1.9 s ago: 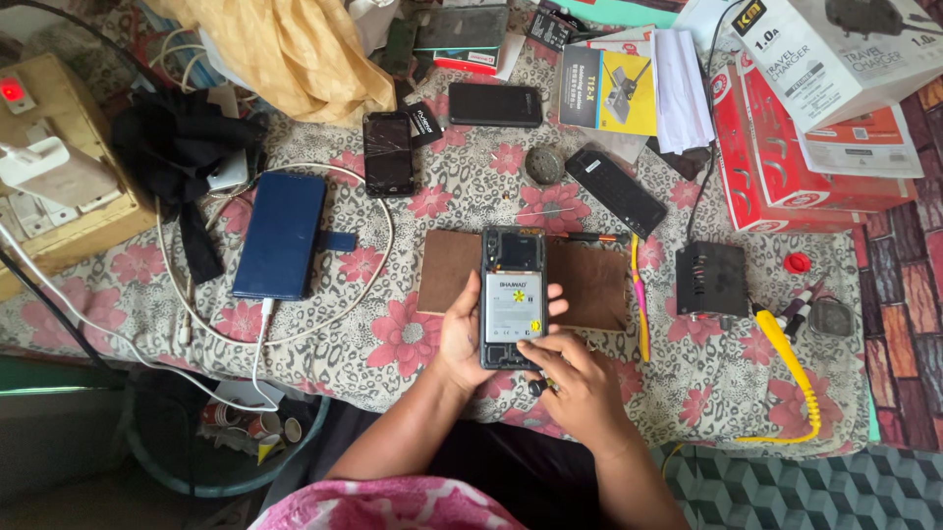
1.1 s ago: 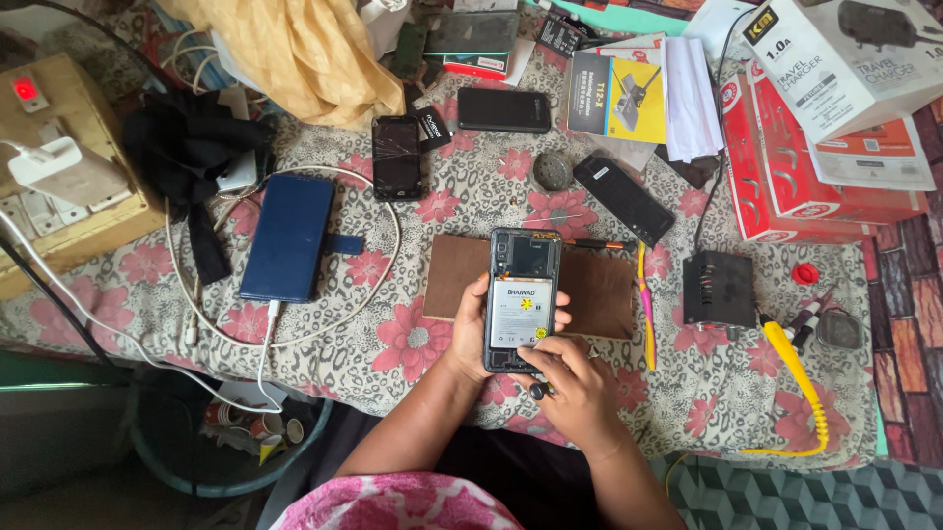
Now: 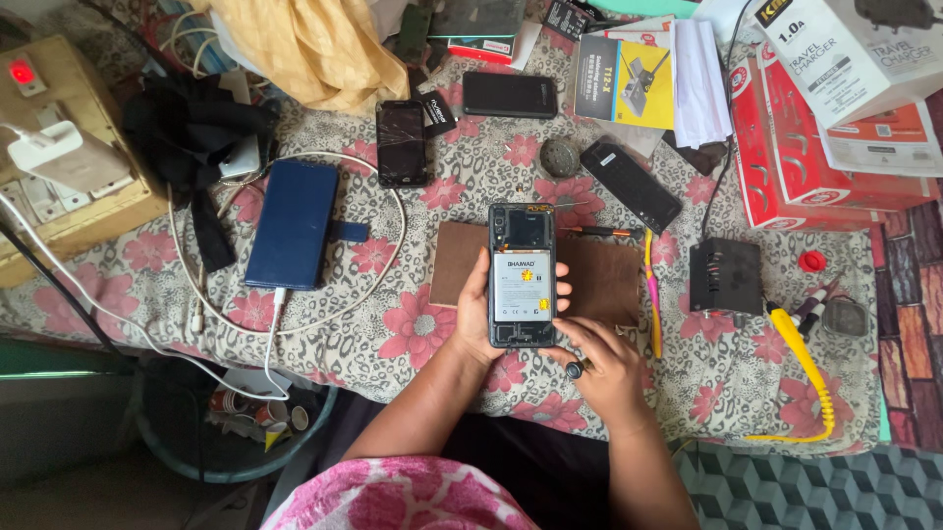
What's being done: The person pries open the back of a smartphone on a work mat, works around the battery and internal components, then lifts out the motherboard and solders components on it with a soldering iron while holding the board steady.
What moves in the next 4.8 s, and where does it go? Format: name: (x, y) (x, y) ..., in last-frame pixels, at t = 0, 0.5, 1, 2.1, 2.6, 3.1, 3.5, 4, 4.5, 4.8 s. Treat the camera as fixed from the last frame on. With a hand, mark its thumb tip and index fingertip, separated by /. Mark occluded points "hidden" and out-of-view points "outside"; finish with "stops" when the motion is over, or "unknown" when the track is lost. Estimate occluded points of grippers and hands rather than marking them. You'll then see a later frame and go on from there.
opened smartphone with battery: (522, 277) (519, 273) (511, 255) (523, 264) (532, 266) (540, 274) (548, 288) (538, 280) (529, 270) (518, 261)
black phone midframe: (522, 228) (515, 225) (494, 208) (508, 214) (515, 214) hidden hidden hidden (543, 274) (518, 214)
green and black screwdriver: (578, 368) (541, 360) (544, 343) (553, 239) (546, 202) (519, 192) (502, 194) (504, 182) (517, 171) (535, 171)
left hand: (481, 241)/(556, 245) (475, 241)/(553, 251) (489, 226)/(529, 208) (506, 247)/(541, 211) (539, 256)/(545, 204) (569, 254)/(549, 211) (565, 255)/(545, 214) (562, 256)/(542, 210) (544, 244)/(545, 228) (505, 225)/(544, 226)
right hand: (542, 349)/(558, 318) (519, 345)/(525, 314) (531, 326)/(530, 291) (515, 242)/(523, 216) (522, 227)/(543, 216) (521, 215)/(538, 203) (514, 217)/(530, 210) (510, 198)/(534, 201) (523, 186)/(544, 200) (506, 191)/(541, 176)

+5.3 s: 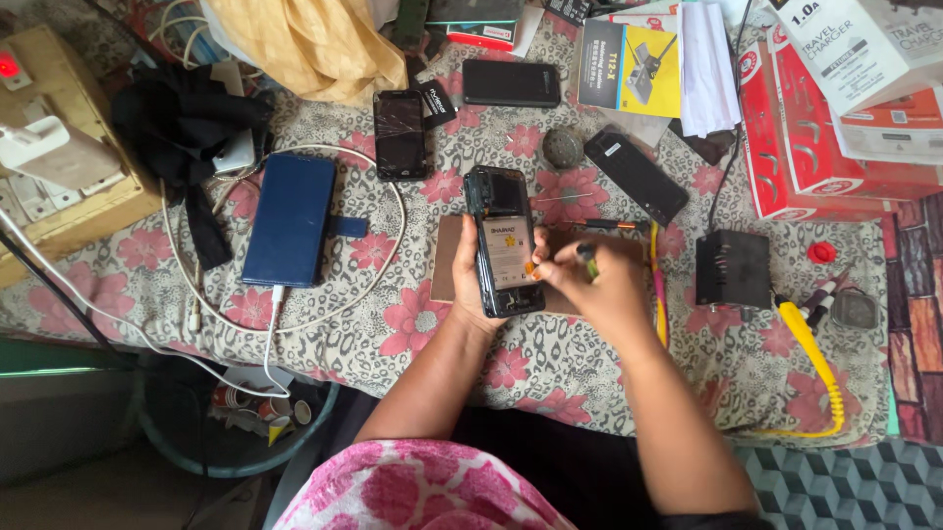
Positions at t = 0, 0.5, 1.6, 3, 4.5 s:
opened smartphone with battery: (505, 244) (506, 243) (435, 294) (530, 260) (515, 271)
black phone midframe: (502, 196) (502, 192) (477, 127) (501, 108) (510, 111)
green and black screwdriver: (589, 262) (585, 282) (539, 193) (572, 186) (551, 179)
blue-green motherboard: hidden hidden (405, 249) (527, 215) (517, 225)
left hand: (459, 205)/(533, 203) (453, 204)/(547, 195) (391, 271)/(446, 239) (524, 225)/(493, 226) (484, 166)/(481, 156)
right hand: (544, 268)/(561, 265) (540, 293)/(548, 283) (513, 191)/(524, 187) (534, 178)/(545, 173) (515, 171)/(530, 153)

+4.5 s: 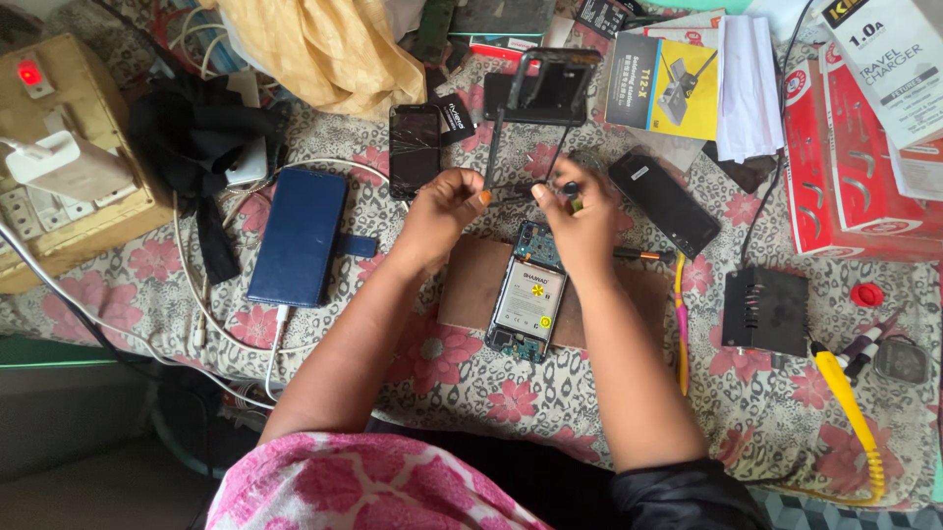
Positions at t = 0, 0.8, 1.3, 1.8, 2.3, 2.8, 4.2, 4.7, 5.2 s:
black phone midframe: (533, 125) (558, 175) (532, 157) (533, 136) (528, 131) (523, 129) (676, 220) (666, 306) (558, 184)
green and black screwdriver: (573, 196) (570, 210) (581, 195) (574, 195) (568, 197) (560, 195) (724, 291) (675, 333) (585, 235)
left hand: (503, 182)/(500, 173) (498, 206)/(487, 188) (496, 195)/(488, 187) (496, 205)/(466, 173) (503, 192)/(483, 183) (494, 191)/(481, 190) (545, 331)/(521, 256) (567, 328)/(535, 272) (542, 324)/(524, 288)
right hand: (536, 187)/(552, 168) (528, 203)/(520, 199) (540, 186)/(537, 198) (530, 186)/(535, 200) (525, 188)/(527, 200) (518, 187)/(522, 198) (669, 270)/(671, 275) (634, 319)/(644, 328) (565, 243)/(586, 223)

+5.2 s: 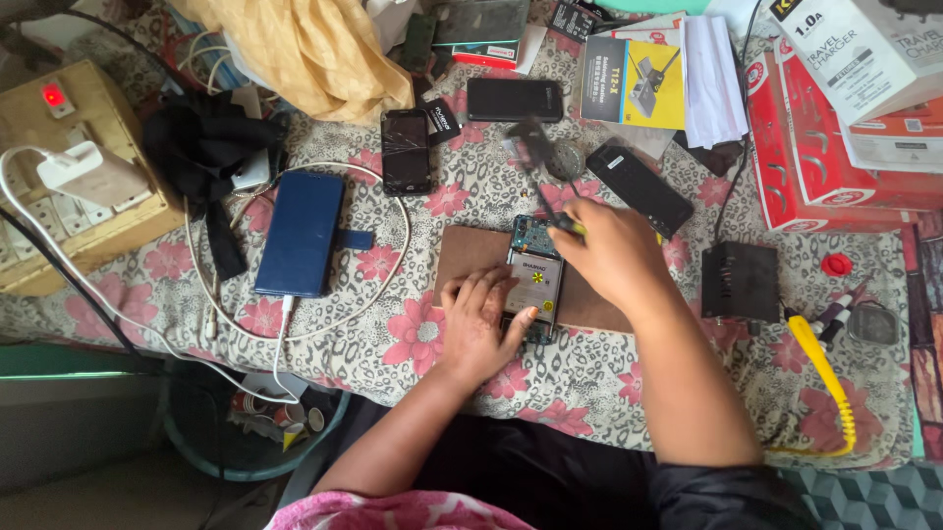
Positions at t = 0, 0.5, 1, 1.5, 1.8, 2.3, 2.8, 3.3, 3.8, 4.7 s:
opened smartphone with battery: (536, 280) (549, 282) (549, 282) (549, 282) (549, 282) (556, 290) stops
black phone midframe: (541, 177) (543, 157) (547, 132) (630, 176) (646, 184) stops
green and black screwdriver: (570, 225) (574, 186) (583, 178) (660, 202) (664, 242) (570, 316) (612, 279) (596, 242) (594, 230) (614, 220)
blue-green motherboard: (535, 236) (557, 242) (557, 242) (557, 242) (557, 242) (564, 246) stops
left hand: (536, 314)/(516, 280) (554, 326)/(534, 295) (554, 325)/(535, 296) (555, 325)/(536, 295) (557, 330)/(534, 294) (555, 366)/(550, 297) (562, 366)/(545, 298) stops
right hand: (552, 234)/(571, 215) (568, 196)/(581, 189) (575, 177)/(586, 171) (648, 209)/(661, 202) (633, 243)/(653, 243) (563, 366)/(568, 302) (598, 286)/(602, 254) (578, 263)/(592, 228) (577, 265)/(592, 224) (615, 220)/(632, 182)

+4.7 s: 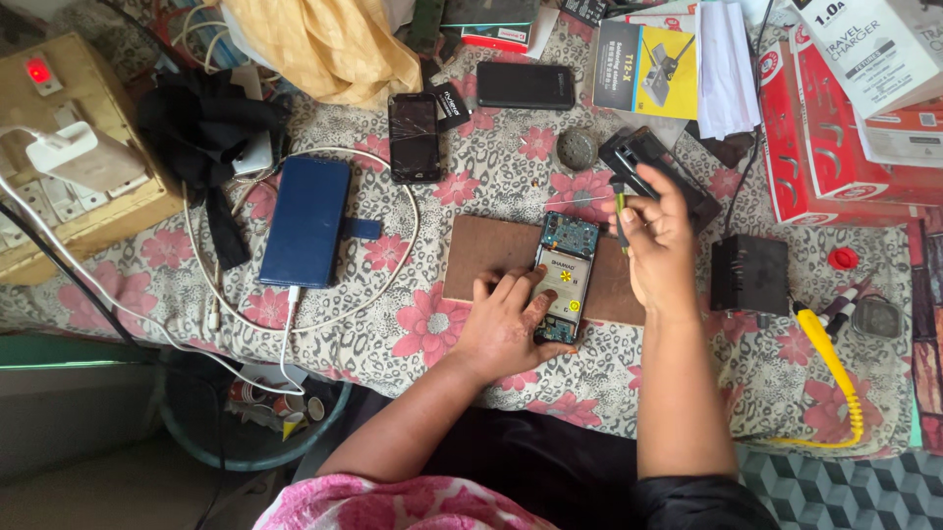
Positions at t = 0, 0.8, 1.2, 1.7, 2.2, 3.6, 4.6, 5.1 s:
green and black screwdriver: (620, 211) (641, 222) (643, 220) (653, 215) (650, 213) stops
left hand: (569, 354)/(552, 292) (568, 357)/(549, 294) (566, 356)/(548, 294) (565, 359)/(546, 293) (561, 353)/(543, 289) (533, 247)/(533, 242) (500, 299)/(502, 288) (510, 315)/(515, 287)
right hand: (621, 211)/(639, 172) (636, 228)/(673, 210) (624, 227)/(685, 208) (635, 217)/(701, 200) (633, 213)/(694, 198) stops

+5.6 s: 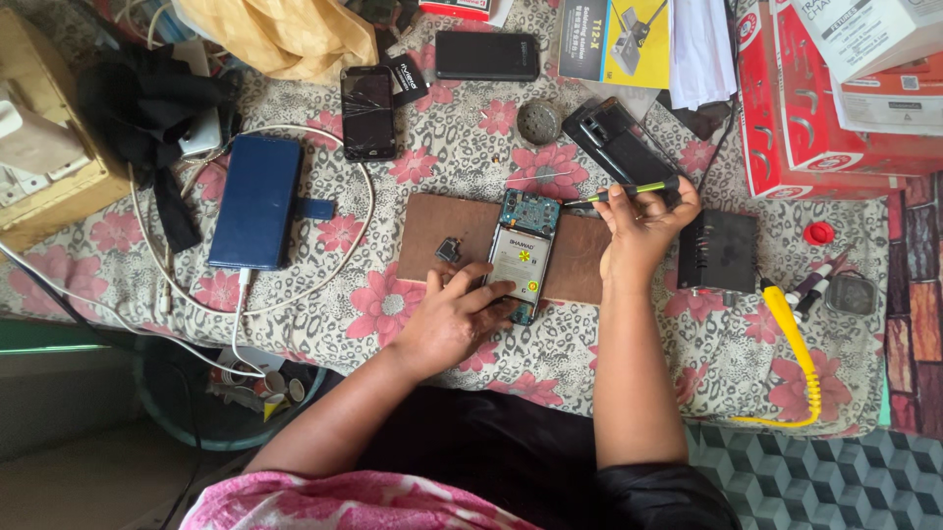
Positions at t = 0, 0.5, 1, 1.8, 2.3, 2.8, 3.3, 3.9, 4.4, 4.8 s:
opened smartphone with battery: (522, 258) (521, 253) (519, 257) (519, 257) (519, 257) (527, 253) (548, 262) (636, 209) (636, 167) (636, 166)
green and black screwdriver: (626, 191) (626, 189) (625, 189) (632, 195) (582, 300) hidden hidden hidden hidden hidden
blue-green motherboard: (530, 211) (530, 211) (532, 208) (534, 206) (497, 186) (457, 242) (471, 270) (539, 264) stops
left hand: (502, 331)/(515, 303) (495, 323)/(514, 300) (509, 222)/(506, 181) (522, 193)/(520, 177) (478, 177)/(471, 163) (431, 245)/(428, 234) (451, 265)/(448, 255) (523, 252)/(522, 244) (529, 285)/(530, 239) (516, 272)/(533, 239)
right hand: (616, 187)/(672, 179) (616, 185)/(671, 175) (616, 180)/(673, 170) (623, 186)/(672, 175) (545, 299)/(571, 267) (502, 324)/(518, 270) (552, 318)/(547, 292) (642, 261)/(636, 237) (646, 221)/(638, 196) (655, 222)/(644, 198)

